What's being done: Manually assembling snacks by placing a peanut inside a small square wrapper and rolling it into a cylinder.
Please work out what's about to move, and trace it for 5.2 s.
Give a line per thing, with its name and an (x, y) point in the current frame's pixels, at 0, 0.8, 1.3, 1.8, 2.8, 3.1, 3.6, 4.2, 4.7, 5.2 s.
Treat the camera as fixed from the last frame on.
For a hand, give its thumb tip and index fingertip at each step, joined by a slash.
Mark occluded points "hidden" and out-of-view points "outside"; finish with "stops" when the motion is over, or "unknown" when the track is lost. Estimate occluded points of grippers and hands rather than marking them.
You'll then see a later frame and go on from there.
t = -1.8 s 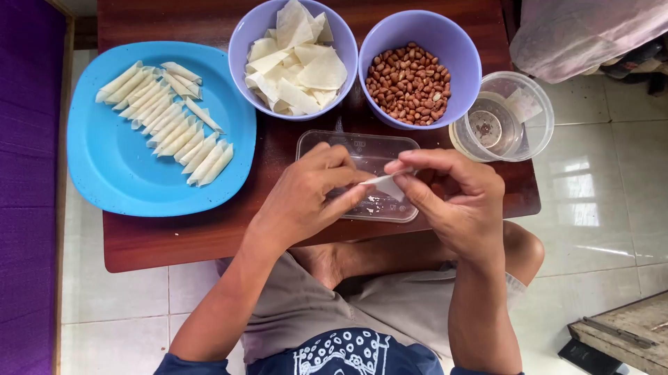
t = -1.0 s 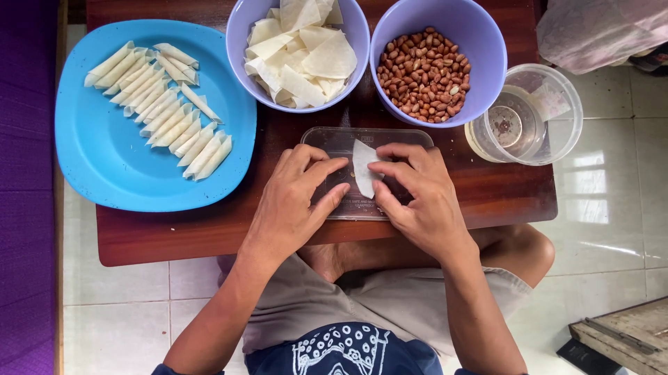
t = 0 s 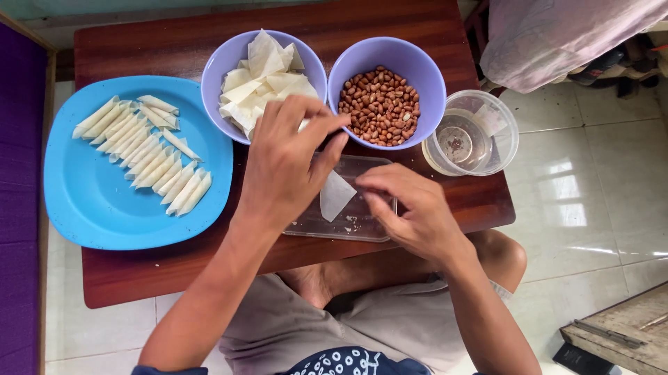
thin white pastry wrapper: (335, 196) (335, 196) (335, 196) (335, 196) (335, 196) (335, 196) (328, 194) (330, 183) (330, 188) (332, 189)
left hand: (345, 131)/(349, 121) (346, 108)/(336, 110) (345, 112)/(335, 114) (350, 112)/(341, 113) (342, 114)/(334, 113) (338, 136)/(336, 125) (318, 207)/(319, 202) (318, 212)/(319, 205) (320, 212)/(317, 208) (321, 211)/(316, 210)
right hand: (366, 194)/(357, 185) (378, 89)/(372, 84) (385, 98)/(373, 76) (404, 76)/(399, 64) (387, 109)/(384, 97) (385, 164)/(370, 146) (343, 211)/(335, 200) (336, 207)/(330, 199) (341, 208)/(333, 198) (345, 210)/(338, 201)

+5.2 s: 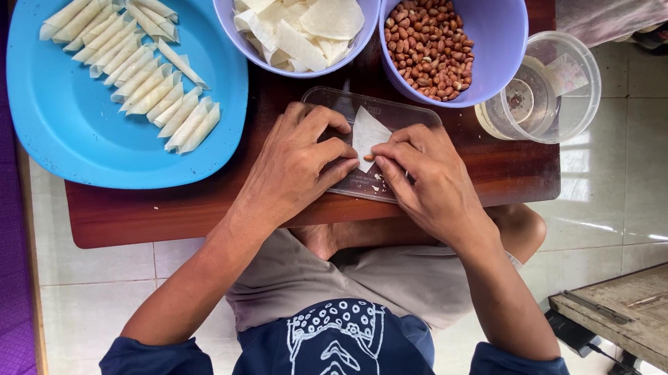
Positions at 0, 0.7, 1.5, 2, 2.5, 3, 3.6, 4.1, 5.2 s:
left hand: (352, 161)/(347, 159) (350, 160)/(356, 152) (354, 170)/(356, 159) (360, 163)/(352, 161) (361, 159)/(366, 149) (359, 160)/(357, 155) (362, 158)/(363, 150) (357, 157)/(363, 145) (362, 151)/(359, 145)
right hand: (382, 163)/(374, 152) (366, 170)/(367, 156) (370, 166)/(368, 158) (376, 171)/(374, 156) (375, 165)/(374, 155) (376, 167)/(377, 156) (375, 160)/(376, 153) (373, 159)/(373, 149) (375, 153)/(373, 146)

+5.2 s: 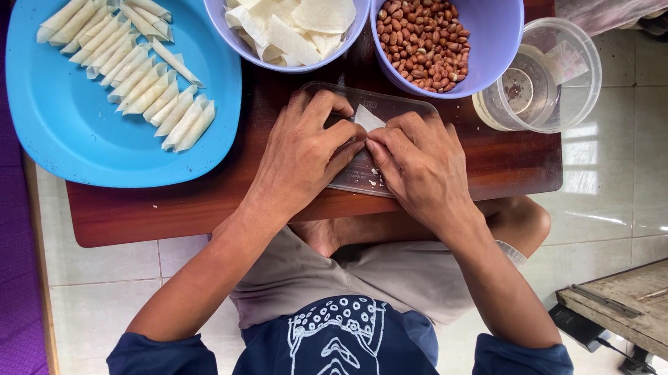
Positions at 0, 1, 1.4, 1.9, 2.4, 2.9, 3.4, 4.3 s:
thin white pastry wrapper: (366, 122) (360, 124) (357, 124) (358, 123) (360, 120) (353, 114) (346, 122) (316, 146)
left hand: (360, 142)/(356, 135) (357, 139)/(350, 135) (355, 140)/(346, 134) (352, 141)/(342, 135) (348, 142)/(340, 138) (348, 141)/(338, 134) (303, 114)/(319, 118) (311, 161)/(303, 139)
right hand: (373, 143)/(371, 137) (374, 139)/(371, 126) (372, 135)/(365, 121) (371, 137)/(367, 127) (368, 136)/(360, 126) (366, 135)/(352, 124) (357, 129)/(345, 117) (322, 155)/(303, 153)

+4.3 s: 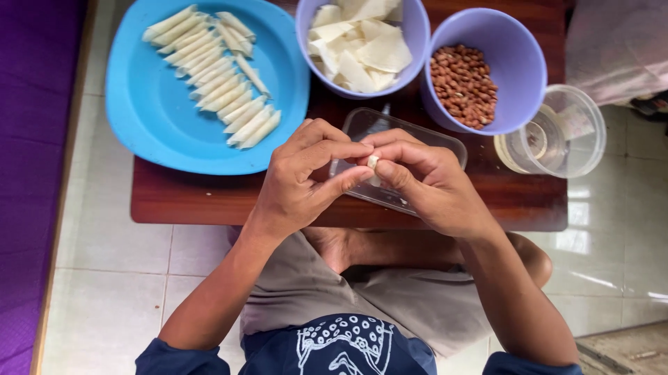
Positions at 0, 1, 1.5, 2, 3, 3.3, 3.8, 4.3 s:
thin white pastry wrapper: (373, 162) (263, 48) (260, 46) (276, 67) hidden hidden (242, 64) (242, 64)
left hand: (369, 174)/(368, 154) (226, 48)/(222, 39) (227, 48)/(220, 38) (227, 49)/(219, 39) (284, 68)/(286, 61) (345, 62)/(356, 40) (371, 55)/(366, 35) (379, 33)/(380, 28)
right hand: (379, 170)/(360, 167) (272, 47)/(270, 56) (267, 40)/(263, 45) (264, 35)/(254, 43) (400, 62)/(397, 49) (424, 108)/(420, 97) (436, 154)/(436, 141) (426, 149)/(427, 138)

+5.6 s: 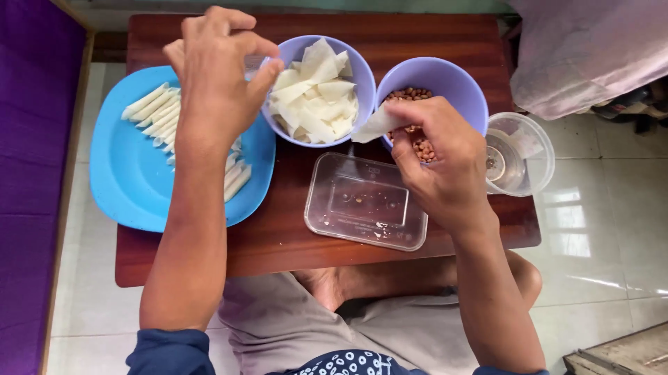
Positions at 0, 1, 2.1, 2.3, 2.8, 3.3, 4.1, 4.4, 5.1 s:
thin white pastry wrapper: (376, 124) (418, 156) (424, 188) (436, 195) (425, 198) (411, 218) (412, 207) (401, 208) (405, 201)
left hand: (277, 65)/(275, 59) (405, 165)/(415, 144) (423, 207)/(445, 169) (419, 199)/(441, 184) (421, 218)/(437, 168) (406, 214)/(418, 199) (398, 205)/(408, 195) (393, 201)/(404, 188) (359, 180)/(368, 176)
right hand: (395, 138)/(388, 108) (431, 163)/(465, 130) (432, 201)/(440, 180) (433, 203)/(441, 181) (424, 207)/(433, 190) (420, 214)/(427, 208) (417, 213)/(421, 199) (412, 210)/(417, 198) (411, 196)/(412, 189)

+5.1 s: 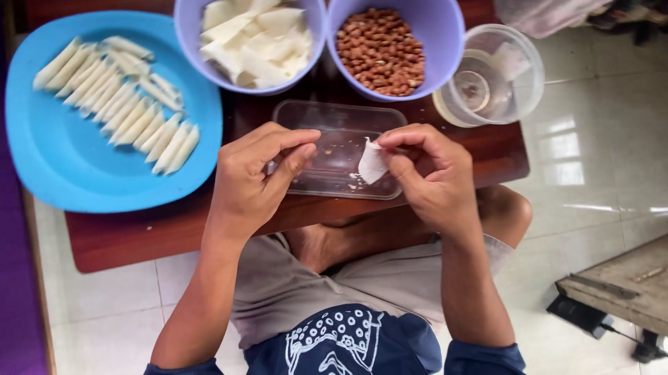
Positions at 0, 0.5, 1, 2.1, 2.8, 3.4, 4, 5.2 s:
thin white pastry wrapper: (373, 161) (327, 145) (333, 153) (335, 140) stops
left hand: (311, 144)/(321, 138) (306, 151)/(316, 135) (317, 175)/(327, 159) (337, 157)/(337, 143) (333, 157)/(334, 138) (340, 41)/(355, 23) (335, 39)/(345, 13) (336, 40)/(347, 11)
right hand: (379, 155)/(379, 147) (350, 147)/(340, 140) (369, 148)/(357, 145) (357, 143)/(348, 139) (348, 145)/(345, 137) (386, 76)/(378, 38) (396, 24)/(382, 7) (386, 59)/(381, 46)

